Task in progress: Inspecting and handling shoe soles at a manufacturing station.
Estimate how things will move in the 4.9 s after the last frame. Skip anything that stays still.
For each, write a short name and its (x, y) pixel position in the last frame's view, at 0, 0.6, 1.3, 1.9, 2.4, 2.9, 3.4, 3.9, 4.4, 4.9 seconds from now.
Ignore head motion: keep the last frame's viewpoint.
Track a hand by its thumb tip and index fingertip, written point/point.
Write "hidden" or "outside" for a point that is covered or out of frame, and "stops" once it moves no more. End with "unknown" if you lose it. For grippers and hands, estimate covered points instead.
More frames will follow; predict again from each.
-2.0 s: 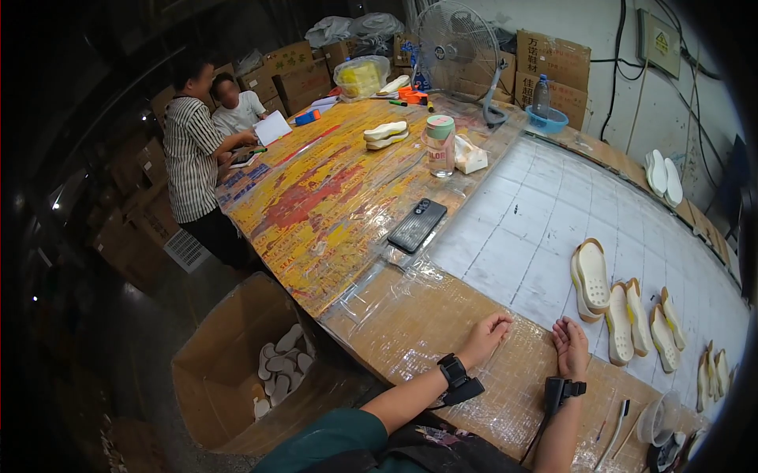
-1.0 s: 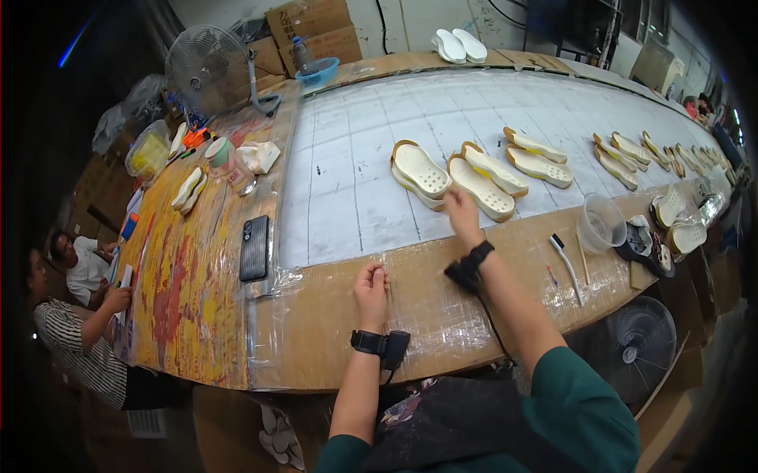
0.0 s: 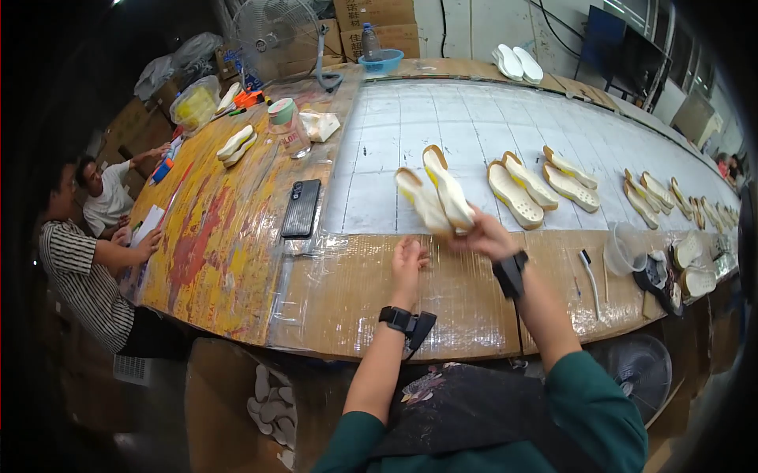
white and tan shoe sole: (449, 189) (451, 262) (414, 281) (420, 299) (441, 336) (462, 322) (386, 293) (387, 291) (388, 289) (371, 285)
white and tan shoe sole: (424, 203) (419, 269) (435, 261) (448, 271) (501, 292) (506, 322) hidden hidden hidden hidden
white and tan shoe sole: (531, 181) (531, 181) (531, 181) (531, 181) (531, 181) (531, 181) (531, 181) (499, 176) (465, 183) (442, 220)
white and tan shoe sole: (515, 195) (515, 195) (515, 195) (515, 195) (515, 195) (515, 195) (515, 195) (515, 195) (479, 200) (429, 236)
left hand: (413, 242)/(412, 236) (438, 264)/(425, 245) (409, 268)/(419, 256) (384, 284)/(409, 265) (423, 323)/(432, 305) (435, 318)/(428, 292) (374, 285)/(366, 270) (373, 287)/(351, 274) (374, 286)/(352, 273) (390, 282)/(366, 256)
right hand: (462, 213)/(452, 201) (482, 289)/(465, 271) (468, 315)/(486, 260) (476, 334)/(485, 281) (496, 273)/(489, 236) (490, 279)/(478, 244) (499, 197)/(504, 195) (526, 185)/(534, 187) (477, 202)/(484, 196) (472, 248)/(450, 242)

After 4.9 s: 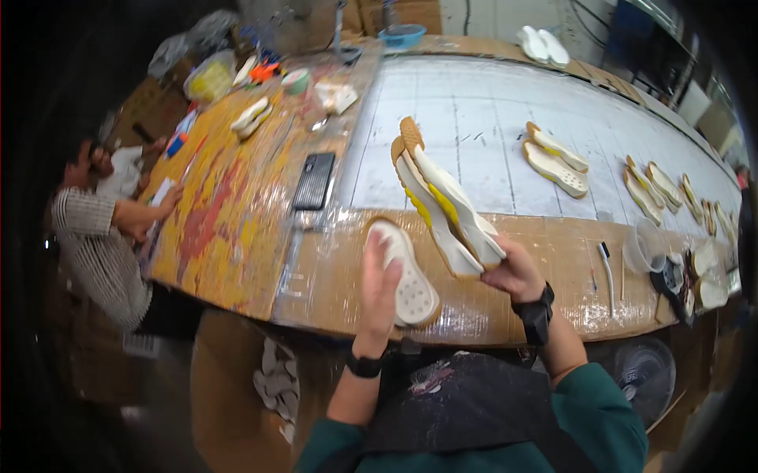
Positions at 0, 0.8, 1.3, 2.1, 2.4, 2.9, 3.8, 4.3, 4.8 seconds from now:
white and tan shoe sole: (405, 272) (405, 272) (405, 272) (405, 272) (405, 272) (405, 272) (388, 274) (385, 289) (358, 310)
white and tan shoe sole: hidden hidden hidden hidden hidden hidden (404, 266) (408, 266) (386, 278)
white and tan shoe sole: (454, 197) (432, 252) (439, 261) (452, 277) (482, 273) (378, 297) (377, 273) (319, 308) (305, 319)
white and tan shoe sole: (434, 213) (403, 270) (456, 246) (461, 269) (494, 266) (403, 291) (394, 275) (346, 306) (329, 318)
left hand: (399, 262)/(375, 233) (441, 285)/(417, 244) (390, 256)/(414, 238) (402, 301)/(432, 261) (423, 282)/(431, 258) (380, 261)/(405, 232) (350, 278)/(372, 265) (327, 320)/(350, 299) (335, 318)/(365, 293)
right hand: (487, 231)/(464, 223) (477, 283)/(462, 264) (444, 309)/(469, 240) (465, 313)/(468, 245) (474, 288)/(483, 234) (480, 292)/(469, 263) (405, 295)/(405, 262) (410, 375)/(411, 314) (414, 412)/(438, 322)

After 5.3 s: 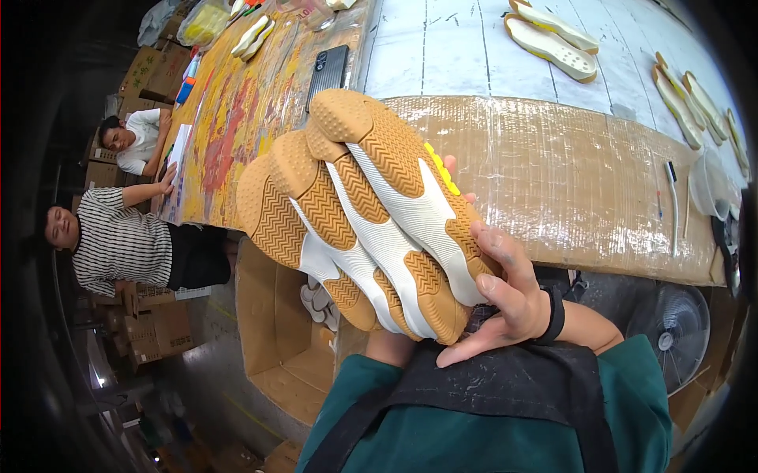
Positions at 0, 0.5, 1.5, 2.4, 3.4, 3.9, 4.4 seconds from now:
white and tan shoe sole: (383, 231) (402, 223) (398, 239) (448, 96) (448, 96) (448, 96) hidden
white and tan shoe sole: (412, 195) (432, 189) (469, 177) (494, 194) (503, 184) (474, 175) (456, 183)
white and tan shoe sole: (302, 246) (306, 248) (342, 249) hidden hidden hidden hidden
white and tan shoe sole: (343, 242) (360, 237) (367, 246) hidden hidden hidden hidden
left hand: (359, 213)/(414, 163) (369, 204)/(414, 162) (363, 236)/(403, 203) (492, 266)/(480, 231) (510, 238)/(493, 197) (498, 226)/(482, 174) (490, 250)/(470, 191)
right hand: (447, 367)/(473, 285) (471, 322)/(488, 221) (514, 267)/(530, 213) (524, 275)/(560, 255) (533, 268)/(557, 236) (512, 267)/(535, 219) (515, 256)/(515, 172)

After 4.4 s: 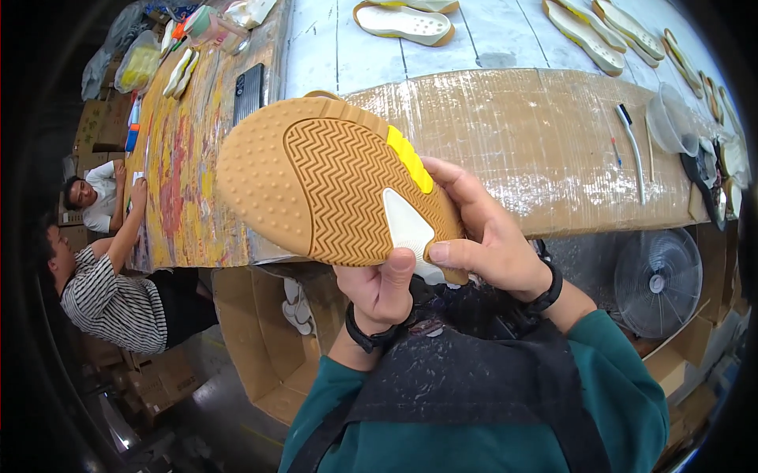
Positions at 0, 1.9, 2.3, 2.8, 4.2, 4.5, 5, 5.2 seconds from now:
white and tan shoe sole: hidden (346, 208) (334, 203) (332, 199) (388, 144) (455, 91) (282, 282) (261, 316)
white and tan shoe sole: (349, 192) (351, 176) (361, 160) (370, 178) (427, 131) (504, 94) hidden hidden
white and tan shoe sole: hidden (311, 189) (296, 215) (287, 222) (361, 185) (339, 189) (250, 307) (256, 346)
white and tan shoe sole: hidden (335, 210) (318, 213) (318, 210) (408, 214) (424, 178) stops
left hand: (393, 254)/(370, 194) (310, 193)/(329, 176) (313, 222)/(331, 191) (302, 222)/(330, 178) (323, 195)/(365, 168) (328, 191)/(348, 149) (249, 289)/(262, 256) (261, 329)/(249, 319)
right hand: (428, 253)/(420, 160) (384, 224)/(373, 161) (431, 239)/(397, 175) (400, 283)/(397, 176) (430, 219)/(447, 132) (466, 205)/(501, 111) (427, 221)/(422, 182) (455, 201)/(461, 168)

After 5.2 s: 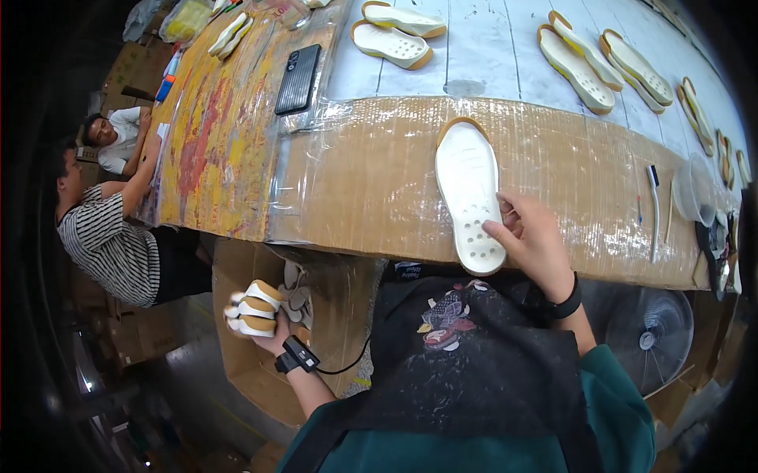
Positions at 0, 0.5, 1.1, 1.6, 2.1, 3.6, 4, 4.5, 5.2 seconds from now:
white and tan shoe sole: (470, 195) (449, 190) (399, 205) (433, 194) (438, 182) (422, 169) (416, 170) (366, 206) hidden
left hand: (261, 309)/(249, 297) (373, 247)/(370, 205) (343, 236)/(438, 165) (392, 227)/(429, 177) (442, 259)/(411, 183) (431, 216)/(400, 164) (427, 211)/(398, 166) (355, 222)/(350, 194) (311, 125)/(314, 110)
right hand: (490, 225)/(501, 196) (485, 218)/(487, 185) (455, 283)/(456, 245) (462, 271)/(485, 189) (469, 263)/(496, 184) (446, 229)/(468, 167) (444, 231)/(464, 169) (429, 245)/(428, 196) (449, 123)/(437, 108)

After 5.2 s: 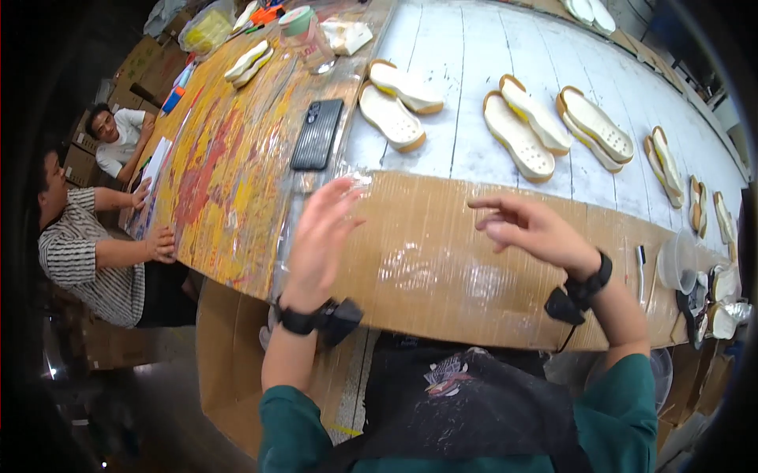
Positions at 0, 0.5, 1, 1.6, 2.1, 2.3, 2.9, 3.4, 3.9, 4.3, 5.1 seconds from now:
white and tan shoe sole: (392, 117) (392, 117) (408, 153) (466, 235) (481, 265) (484, 277) (500, 261) (527, 235) (453, 280) (442, 284) (465, 324)
white and tan shoe sole: (405, 86) (403, 90) (478, 136) (501, 231) (518, 247) (518, 251) (527, 251) (557, 238) (482, 247) (472, 253) (499, 284)
left hand: (341, 202)/(342, 181) (394, 139)/(367, 138) (418, 196)/(400, 155) (473, 276)/(455, 225) (464, 268)/(461, 239) (462, 258)/(460, 239) (488, 267)/(487, 250) (373, 345)/(369, 340) (426, 238)/(460, 217) (411, 251)/(447, 230) (433, 291)/(459, 263)
right hand: (488, 225)/(474, 202) (433, 93)/(447, 82) (508, 164)/(493, 151) (521, 266)/(496, 237) (540, 300)/(533, 262) (545, 305)/(544, 267) (543, 300)/(537, 268) (566, 280)/(549, 250) (506, 360)/(552, 284) (496, 360)/(549, 269) (505, 318)/(512, 252)

